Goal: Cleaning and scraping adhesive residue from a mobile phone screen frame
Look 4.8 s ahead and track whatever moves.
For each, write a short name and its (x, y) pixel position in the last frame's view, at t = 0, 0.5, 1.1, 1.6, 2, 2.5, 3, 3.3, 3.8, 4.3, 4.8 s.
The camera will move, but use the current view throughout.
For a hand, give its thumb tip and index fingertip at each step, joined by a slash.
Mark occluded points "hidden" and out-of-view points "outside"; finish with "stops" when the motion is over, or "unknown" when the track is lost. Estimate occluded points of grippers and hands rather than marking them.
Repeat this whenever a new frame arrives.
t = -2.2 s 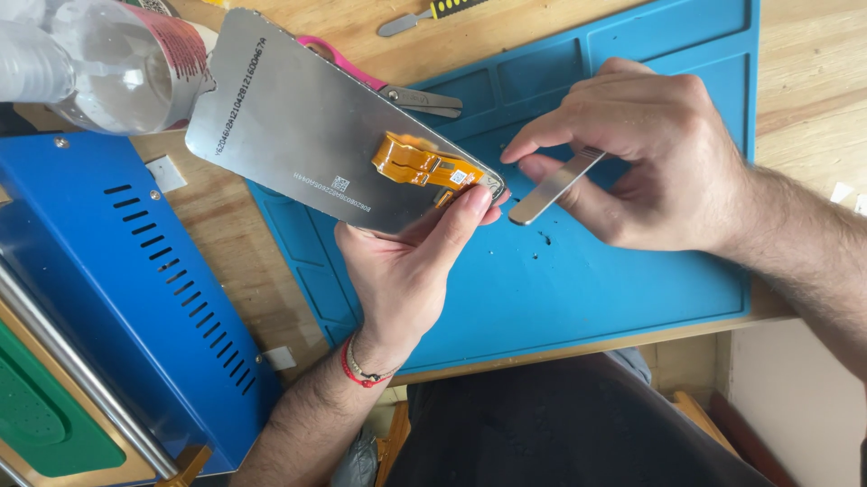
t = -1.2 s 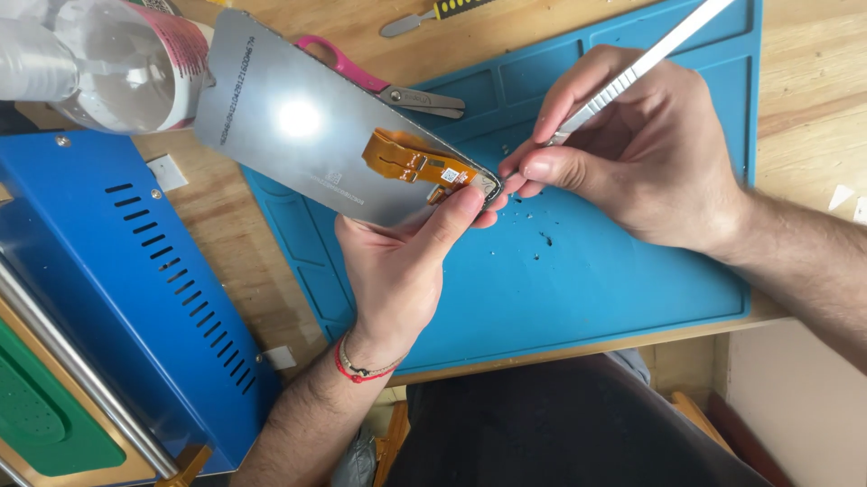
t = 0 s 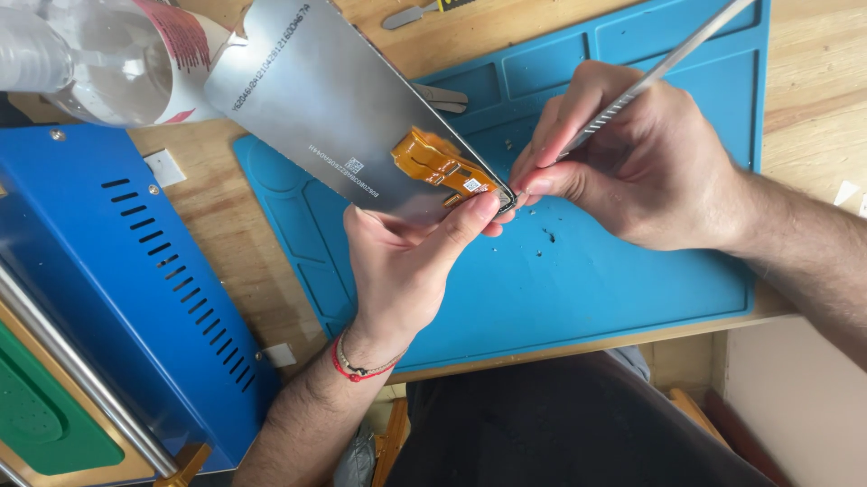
phone screen with orange flex cable: (345, 119) (351, 114) (343, 109) (352, 111) (369, 115) (403, 119) (321, 143) (324, 139) (331, 134) (320, 134) (322, 133)
silver metal scalpel: (637, 89) (620, 90) (619, 85) (605, 96) (597, 112) (581, 119) (619, 100) (617, 95) (615, 99) (614, 109) (621, 107)
left hand: (493, 198)/(499, 204) (494, 202)/(499, 200) (487, 192)/(493, 181) (491, 196)/(497, 196) (488, 200)/(495, 197) (500, 208)/(507, 212) (483, 192)/(494, 174) (484, 194)/(489, 185) (489, 183)/(500, 186) (474, 184)/(478, 202) (475, 181)/(479, 175)
right hand: (536, 188)/(546, 162) (532, 184)/(542, 157) (548, 163)/(551, 147) (536, 174)/(547, 152) (526, 187)/(540, 167) (530, 201)/(538, 185) (528, 175)/(557, 134) (530, 159)/(563, 126) (523, 162)/(565, 127) (525, 184)/(556, 149) (520, 174)/(555, 139)

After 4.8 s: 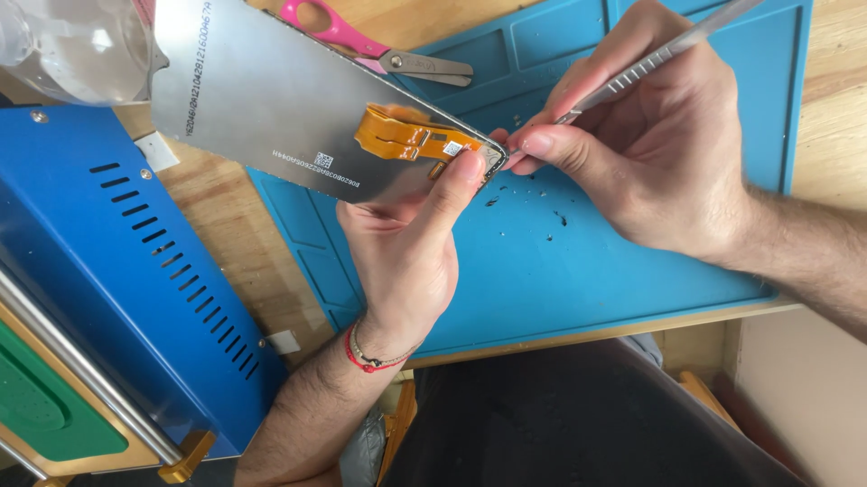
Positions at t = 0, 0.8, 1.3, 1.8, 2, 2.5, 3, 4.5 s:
phone screen with orange flex cable: (306, 106) (306, 106) (310, 95) (306, 98) (299, 102) (360, 214) (503, 300) (509, 297)
silver metal scalpel: (639, 70) (634, 68) (621, 67) (609, 92) (637, 72) (705, 58) (670, 40) (597, 111)
left hand: (475, 156)/(479, 151) (474, 152)/(482, 142) (477, 155)/(495, 153) (480, 154)/(493, 162) (476, 155)/(483, 152) (511, 219)/(519, 213) (450, 189)/(548, 188) (538, 263)/(492, 276)
right hand: (525, 149)/(563, 108) (520, 140)/(564, 108) (516, 152)/(557, 113) (507, 195)/(535, 159) (525, 171)/(552, 129) (540, 161)/(571, 125) (579, 209)/(593, 195) (527, 220)/(531, 205)

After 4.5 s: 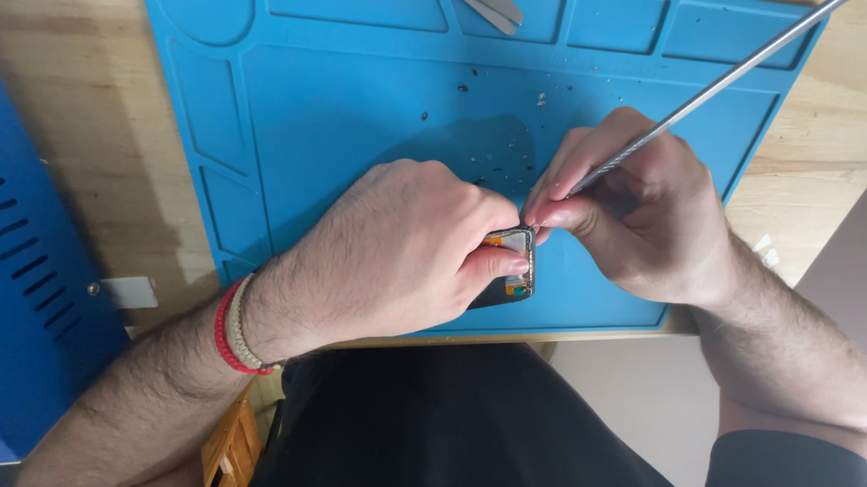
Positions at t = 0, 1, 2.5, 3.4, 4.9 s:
silver metal scalpel: (677, 115) (674, 132) (660, 140) (659, 143) (666, 143)
left hand: (527, 257)/(469, 261) (523, 258)/(451, 272) (525, 255)/(460, 263) stops
right hand: (548, 209)/(557, 193) (554, 210)/(582, 186) (547, 222)/(573, 194) (551, 209)/(585, 181) (548, 200)/(584, 174)

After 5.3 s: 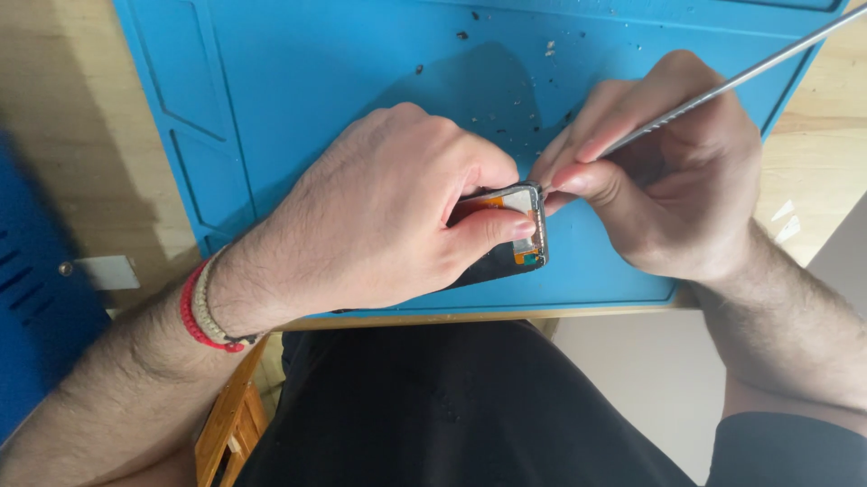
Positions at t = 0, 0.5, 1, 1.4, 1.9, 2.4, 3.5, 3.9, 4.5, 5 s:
left hand: (531, 216)/(457, 241) (531, 216)/(458, 238) (533, 217)/(462, 241) (538, 216)/(460, 240) (531, 208)/(449, 233) (531, 201)/(447, 227) (539, 207)/(458, 233) (531, 204)/(447, 228) (536, 207)/(436, 222) (530, 204)/(439, 220)
right hand: (560, 172)/(601, 144) (566, 168)/(603, 135) (563, 168)/(606, 139) (560, 172)/(596, 146) (580, 160)/(621, 126) (559, 178)/(595, 152) (562, 161)/(595, 136) (561, 165)/(590, 143) (566, 184)/(601, 158) (562, 179)/(588, 162)

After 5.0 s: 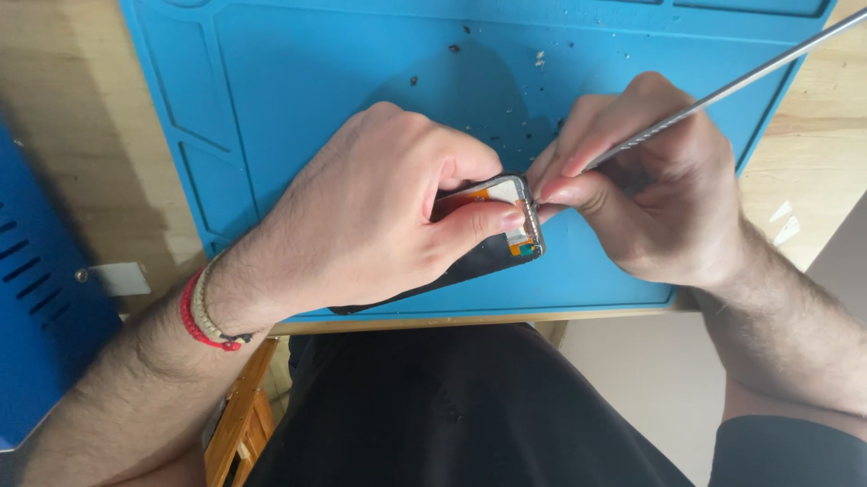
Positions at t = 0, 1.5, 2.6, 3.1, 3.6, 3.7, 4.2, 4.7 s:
phone screen with orange flex cable: (461, 265) (458, 263) (450, 264) (448, 267) (436, 272) (439, 273) stops
left hand: (520, 208)/(430, 225) (516, 203)/(430, 225) (526, 206)/(413, 216) (516, 206)/(407, 214) (527, 215)/(416, 232) (521, 208)/(408, 217) (519, 207)/(412, 214) (521, 209)/(416, 220)
right hand: (550, 183)/(573, 167) (552, 181)/(582, 150) (554, 185)/(581, 163) (549, 188)/(576, 168) (561, 168)/(593, 147) (572, 164)/(605, 140) (553, 192)/(576, 175) (559, 196)/(584, 180)

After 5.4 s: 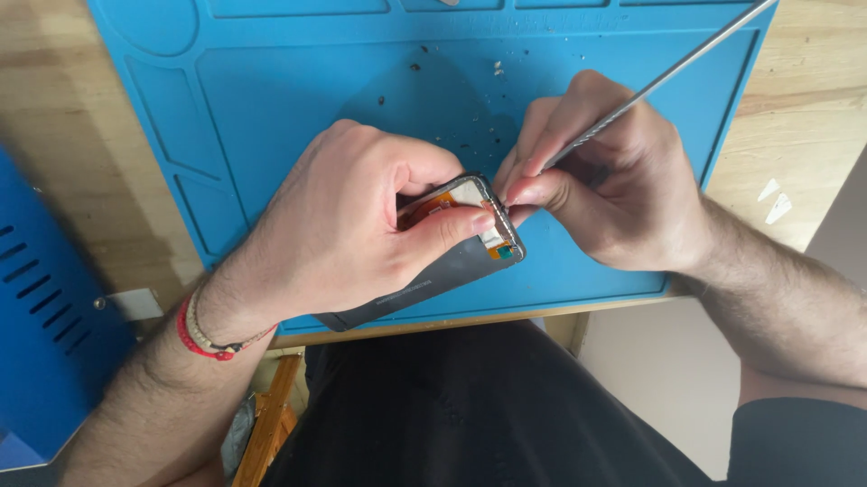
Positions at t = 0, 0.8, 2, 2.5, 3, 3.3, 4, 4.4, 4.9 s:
phone screen with orange flex cable: (425, 276) (427, 273) (426, 268) (425, 260) (429, 223) (461, 237) (437, 193) (436, 181) (445, 193)
silver metal scalpel: (631, 101) (632, 101) (617, 103) (628, 91) (665, 64) (647, 66) (665, 64) (675, 42) (681, 42)
left hand: (489, 210)/(395, 230) (489, 207)/(381, 219) (482, 204)/(382, 221) (481, 193)/(377, 218) (518, 262)/(457, 197) (525, 308)/(483, 87) (524, 224)/(415, 84) (484, 210)/(435, 52) (493, 209)/(441, 92)
right hand: (517, 185)/(533, 168) (520, 193)/(537, 171) (518, 197)/(532, 173) (525, 166)/(554, 141) (543, 160)/(572, 131) (527, 190)/(543, 165) (532, 174)/(552, 151) (540, 136)/(550, 118) (528, 135)/(557, 111)

